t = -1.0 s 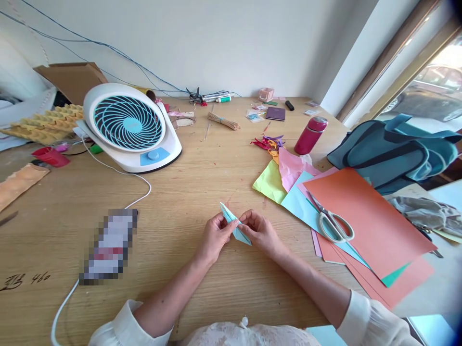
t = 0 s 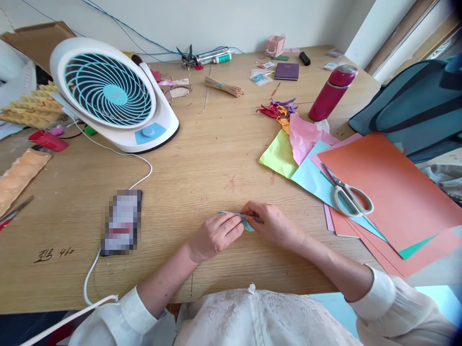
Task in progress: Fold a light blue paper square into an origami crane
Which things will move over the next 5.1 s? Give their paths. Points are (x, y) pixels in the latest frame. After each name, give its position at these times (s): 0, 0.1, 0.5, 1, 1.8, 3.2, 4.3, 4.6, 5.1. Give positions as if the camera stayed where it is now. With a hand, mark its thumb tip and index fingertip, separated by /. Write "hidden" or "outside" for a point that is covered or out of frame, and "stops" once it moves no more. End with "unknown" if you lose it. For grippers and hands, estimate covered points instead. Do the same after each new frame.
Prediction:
left hand: (238, 229)/(246, 227) (238, 228)/(245, 226) (238, 226)/(244, 225) (237, 222)/(242, 220) (242, 224)/(244, 225) (243, 221)/(245, 223) (243, 218)/(243, 220) (243, 217)/(243, 220) (244, 216)/(245, 216)
right hand: (247, 217)/(241, 219) (249, 217)/(243, 219) (262, 225)/(255, 221) (253, 222)/(249, 223) (252, 220)/(255, 226) (260, 220)/(261, 222) (258, 216)/(261, 221) (261, 216)/(263, 220) (262, 215)/(264, 220)

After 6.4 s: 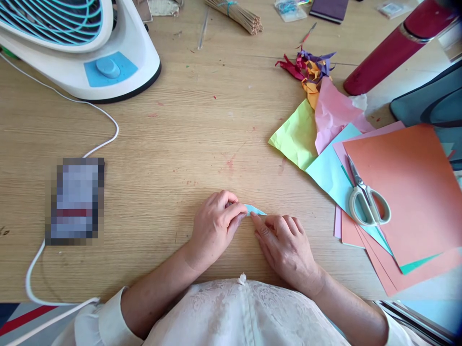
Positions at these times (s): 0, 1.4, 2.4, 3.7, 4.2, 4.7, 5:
left hand: (243, 211)/(245, 214) (243, 211)/(245, 214) (237, 212)/(243, 213) (240, 211)/(243, 214) (253, 211)/(242, 213) (236, 213)/(245, 212) (238, 214)/(241, 209)
right hand: (262, 232)/(254, 215) (266, 212)/(268, 218) (265, 228)/(252, 213) (270, 231)/(261, 215) (272, 232)/(258, 216) (270, 233)/(261, 216) (277, 231)/(265, 221)

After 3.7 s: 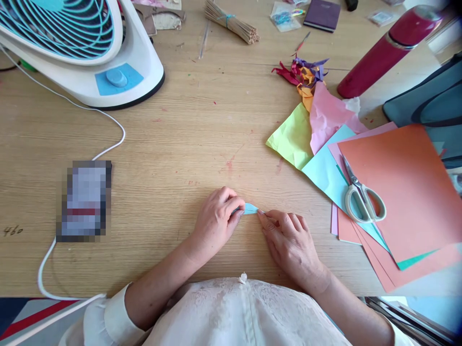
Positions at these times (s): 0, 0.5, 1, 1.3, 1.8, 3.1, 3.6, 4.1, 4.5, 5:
light blue folded origami paper: (249, 209) (248, 209) (246, 210) (245, 210) (242, 218) (254, 210) (243, 213) (237, 215) (240, 211) (238, 208)
left hand: (239, 210)/(242, 213) (252, 210)/(242, 211) (236, 212)/(244, 210) (238, 213)/(240, 208) (244, 220)/(252, 209) (253, 211)/(249, 214) (244, 213)/(239, 215) (230, 211)/(238, 216) (233, 221)/(233, 222) (233, 222)/(234, 222)
right hand: (269, 229)/(259, 213) (270, 230)/(257, 214) (268, 231)/(259, 215) (275, 227)/(263, 218) (246, 220)/(249, 226) (249, 205)/(254, 213) (253, 226)/(241, 225) (247, 221)/(243, 222) stops

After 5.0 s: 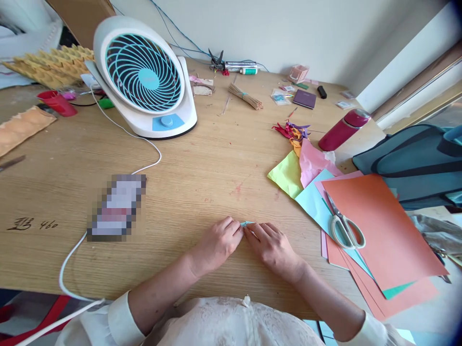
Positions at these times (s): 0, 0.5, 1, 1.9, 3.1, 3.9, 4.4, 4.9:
left hand: (240, 236)/(241, 236) (239, 234)/(241, 233) (238, 233)/(239, 234) (238, 232)/(240, 233) (229, 225)/(231, 227) (228, 224)/(229, 226) stops
right hand: (251, 236)/(247, 236) (250, 234)/(249, 237) (257, 232)/(252, 234) (256, 239)/(249, 237) (247, 230)/(249, 238) (244, 227)/(248, 233) (244, 226)/(246, 230) (246, 229)/(242, 231)

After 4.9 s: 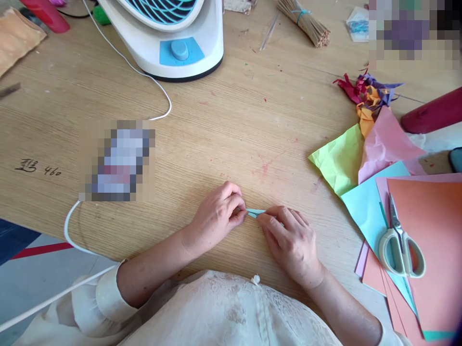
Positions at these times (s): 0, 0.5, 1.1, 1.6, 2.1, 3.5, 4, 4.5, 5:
light blue folded origami paper: (256, 212) (254, 213) (255, 213) (255, 213) (256, 213) (261, 215) (264, 215) stops
left hand: (243, 209)/(242, 211) (236, 207)/(239, 212) (241, 207)/(241, 212) (237, 206)/(236, 206) (234, 203)/(235, 203) (248, 213)/(243, 203) (248, 213)/(253, 218) (253, 213)/(255, 217) (258, 215)/(254, 217)
right hand: (266, 221)/(259, 221) (267, 226)/(256, 219) (267, 227)/(257, 219) (269, 227)/(257, 221) (271, 227)/(257, 220) (273, 235)/(259, 223) (270, 234)/(259, 225) (279, 243)/(263, 230) (278, 240)/(264, 228)

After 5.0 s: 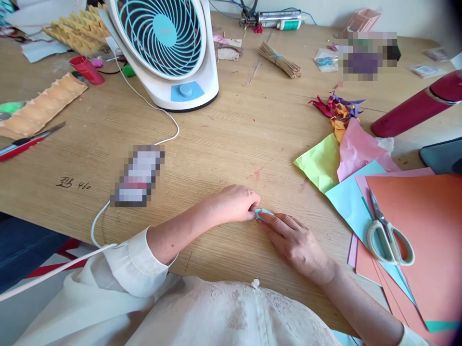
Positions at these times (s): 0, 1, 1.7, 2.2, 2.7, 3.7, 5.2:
light blue folded origami paper: (261, 212) (261, 214) (259, 214) (265, 217) (273, 200) (265, 187) (254, 189)
left hand: (253, 213)/(250, 215) (250, 211)/(252, 214) (251, 211)/(254, 212) (249, 213)/(253, 213) (267, 218)/(250, 214) (273, 195)/(263, 194) (266, 201)/(256, 201)
right hand: (271, 234)/(259, 225) (271, 229)/(255, 214) (271, 233)/(257, 221) (271, 224)/(268, 217) (277, 202)/(277, 189) (270, 191)/(268, 200) (255, 206)/(260, 213)

